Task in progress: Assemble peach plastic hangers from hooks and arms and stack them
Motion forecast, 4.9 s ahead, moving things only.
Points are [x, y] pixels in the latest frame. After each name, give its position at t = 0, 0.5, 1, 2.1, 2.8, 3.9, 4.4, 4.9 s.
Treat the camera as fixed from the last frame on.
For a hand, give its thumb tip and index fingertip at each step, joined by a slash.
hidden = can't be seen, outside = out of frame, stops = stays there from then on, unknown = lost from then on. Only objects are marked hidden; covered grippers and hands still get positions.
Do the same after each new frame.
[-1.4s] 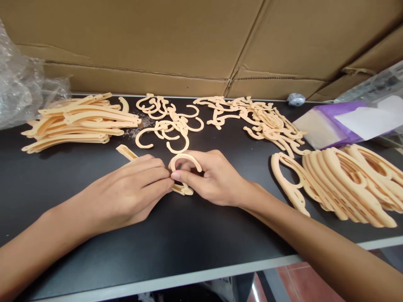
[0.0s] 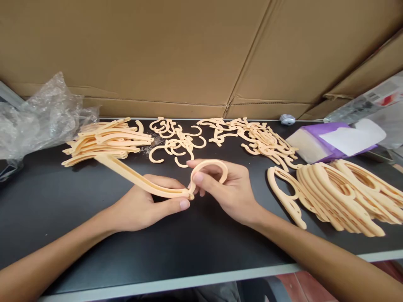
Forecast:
peach plastic hanger hook: [207, 164] [179, 127] [93, 64] [173, 125] [183, 141] [192, 154] [182, 155] [214, 123]
peach plastic hanger arm: [144, 183] [122, 162] [40, 134] [111, 158] [119, 168] [116, 184] [126, 186] [164, 167]
peach plastic hanger arm: hidden hidden hidden [213, 161] [201, 159] [182, 193] [195, 187] [220, 172]
left hand: [189, 202]/[181, 209] [169, 167]/[170, 174] [117, 121]/[116, 128] [161, 161]/[164, 165] [173, 172]/[167, 183] [176, 176]/[173, 191] [180, 188]/[174, 200] [147, 145]/[145, 138]
right hand: [191, 173]/[192, 181] [195, 160]/[191, 168] [161, 192]/[157, 187] [228, 126]/[225, 136] [219, 131]/[217, 141] [179, 191]/[183, 185] [176, 186]/[185, 181] [203, 152]/[207, 159]

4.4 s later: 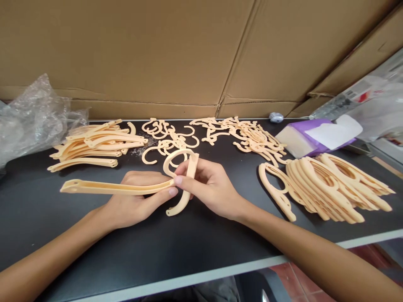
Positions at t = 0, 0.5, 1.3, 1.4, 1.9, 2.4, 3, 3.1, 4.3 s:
peach plastic hanger hook: [174, 155] [204, 123] [167, 158] [169, 145] [170, 174] [160, 190] [155, 203] [155, 205] [159, 201]
peach plastic hanger arm: [118, 189] [157, 168] [145, 180] [142, 182] [147, 177] [145, 180] [142, 181] [142, 181] [136, 180]
peach plastic hanger arm: [188, 186] [211, 170] [198, 175] [203, 171] [204, 157] [205, 159] [204, 162] [204, 164] [201, 179]
left hand: [174, 188]/[168, 201] [139, 147]/[137, 140] [168, 183]/[172, 183] [166, 181]/[171, 176] [169, 180]/[178, 176] [166, 180]/[174, 181] [164, 185]/[171, 182] [164, 186]/[171, 182] [163, 182]/[169, 183]
right hand: [168, 186]/[178, 181] [195, 151]/[199, 158] [177, 171]/[187, 173] [185, 159]/[190, 163] [189, 168]/[194, 168] [191, 166]/[191, 165] [192, 168]/[187, 164] [192, 169]/[187, 165] [190, 174]/[185, 185]

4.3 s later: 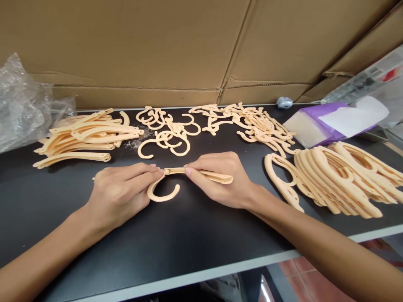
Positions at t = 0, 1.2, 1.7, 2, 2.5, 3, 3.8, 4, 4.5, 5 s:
peach plastic hanger hook: [156, 198] [150, 196] [134, 169] [155, 84] [159, 98] [167, 133] stops
peach plastic hanger arm: [128, 176] [131, 176] [131, 165] [157, 159] [155, 157] [147, 165] [144, 172] stops
peach plastic hanger arm: [200, 174] [203, 175] [208, 150] [209, 137] [219, 124] [200, 160] [199, 166] stops
small notched peach hanger end piece: hidden hidden hidden hidden hidden hidden hidden [247, 133] [244, 130] [241, 115]
left hand: [159, 178]/[165, 179] [160, 176]/[164, 171] [154, 164]/[155, 157] [154, 160]/[157, 159] [152, 156]/[151, 158] [156, 163]/[152, 162] [188, 226]/[204, 208] [188, 227]/[204, 209] [188, 226]/[204, 208] [194, 210]/[205, 199]
right hand: [188, 169]/[183, 180] [191, 170]/[187, 180] [200, 144]/[196, 152] [215, 123]/[210, 134] [219, 120]/[232, 111] [203, 163]/[209, 166] [232, 143]/[231, 150] [248, 137]/[241, 134] [248, 127]/[243, 134] [236, 117]/[228, 126]

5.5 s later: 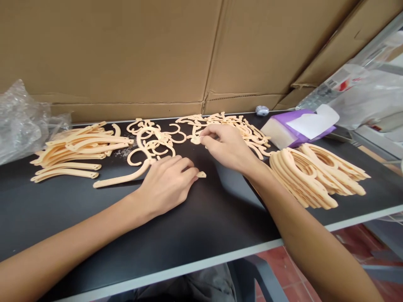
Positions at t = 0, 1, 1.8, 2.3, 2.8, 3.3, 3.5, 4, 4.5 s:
peach plastic hanger hook: [142, 134] [93, 170] [96, 160] [99, 157] [128, 145] [130, 151] [130, 151] [133, 149] [134, 140]
peach plastic hanger arm: [123, 179] [91, 189] [89, 196] [91, 190] [107, 159] [114, 160] [114, 160] [119, 166] [128, 170]
peach plastic hanger arm: [178, 172] [156, 182] [154, 182] [154, 180] [170, 169] stops
small notched peach hanger end piece: [198, 138] [192, 177] [189, 178] [189, 176] [205, 155] [209, 156] [209, 156] [209, 156] [214, 160]
small notched peach hanger end piece: hidden hidden hidden hidden hidden [232, 139] [233, 138] [234, 134] [179, 163]
left hand: [197, 175]/[194, 176] [174, 182]/[176, 183] [174, 182]/[175, 185] [174, 180]/[177, 181] [172, 180]/[177, 170] [170, 179]/[175, 171] [171, 180]/[174, 172] [114, 168]/[129, 162] [125, 175]/[135, 170]
right hand: [204, 140]/[200, 146] [188, 173]/[191, 180] [188, 172]/[191, 178] [191, 169]/[192, 177] [202, 151]/[201, 155] [237, 142]/[230, 135] [239, 141]/[229, 136] [237, 118]/[224, 111] [182, 147]/[177, 138]

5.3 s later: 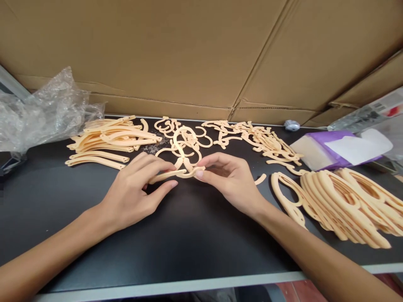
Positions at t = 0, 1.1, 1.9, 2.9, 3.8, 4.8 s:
peach plastic hanger hook: [180, 133] [221, 125] [247, 161] [254, 176] [251, 164] [244, 150]
peach plastic hanger arm: [167, 173] [189, 170] [196, 173] [197, 178] [195, 179] [196, 182]
peach plastic hanger arm: [214, 172] [246, 166] [258, 161] hidden hidden hidden
small notched peach hanger end piece: [258, 180] [281, 172] [299, 157] hidden hidden hidden
small notched peach hanger end piece: [176, 174] [154, 163] [155, 176] [158, 184] [157, 182] [161, 186]
left hand: [172, 180]/[174, 173] [154, 166]/[156, 167] [162, 176]/[163, 180] [166, 184]/[163, 193] [163, 179]/[160, 187] [161, 185]/[162, 193]
right hand: [193, 176]/[197, 169] [205, 163]/[226, 168] [210, 164]/[217, 174] [207, 171]/[212, 176] [206, 171]/[211, 180] [208, 174]/[212, 183]

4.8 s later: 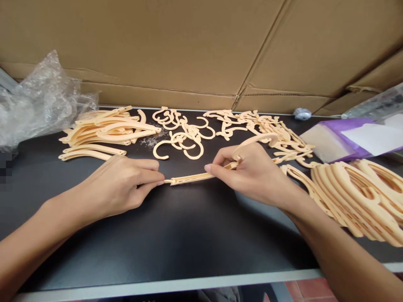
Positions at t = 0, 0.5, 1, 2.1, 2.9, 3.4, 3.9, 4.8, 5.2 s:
peach plastic hanger hook: [251, 141] [254, 150] [264, 136] [229, 50] [214, 80] [172, 118] [168, 185] [131, 218] [119, 244]
peach plastic hanger arm: [197, 177] [198, 177] [199, 162] [182, 134] [174, 141] [168, 165] [131, 208] hidden hidden
peach plastic hanger arm: hidden hidden hidden [251, 127] [237, 141] [229, 143] [220, 156] [184, 163] [182, 183]
small notched peach hanger end piece: hidden hidden hidden [288, 115] [268, 117] [296, 115] [282, 124] [232, 159] [226, 184]
small notched peach hanger end piece: [160, 181] [159, 184] [153, 167] [131, 150] [123, 149] [120, 168] [53, 260] [10, 270] hidden
left hand: [160, 180]/[161, 188] [156, 181]/[160, 189] [157, 166]/[159, 170] [134, 142]/[138, 150] [132, 142]/[133, 152] [130, 141]/[130, 141] [169, 144]/[173, 140] [203, 161]/[197, 171] [197, 179]/[186, 186]
right hand: [210, 167]/[215, 177] [210, 167]/[218, 180] [214, 151]/[221, 158] [286, 105]/[280, 114] [267, 102]/[257, 120] [309, 96]/[296, 119] [307, 97]/[297, 126] [216, 157]/[218, 163] [218, 190]/[228, 199]

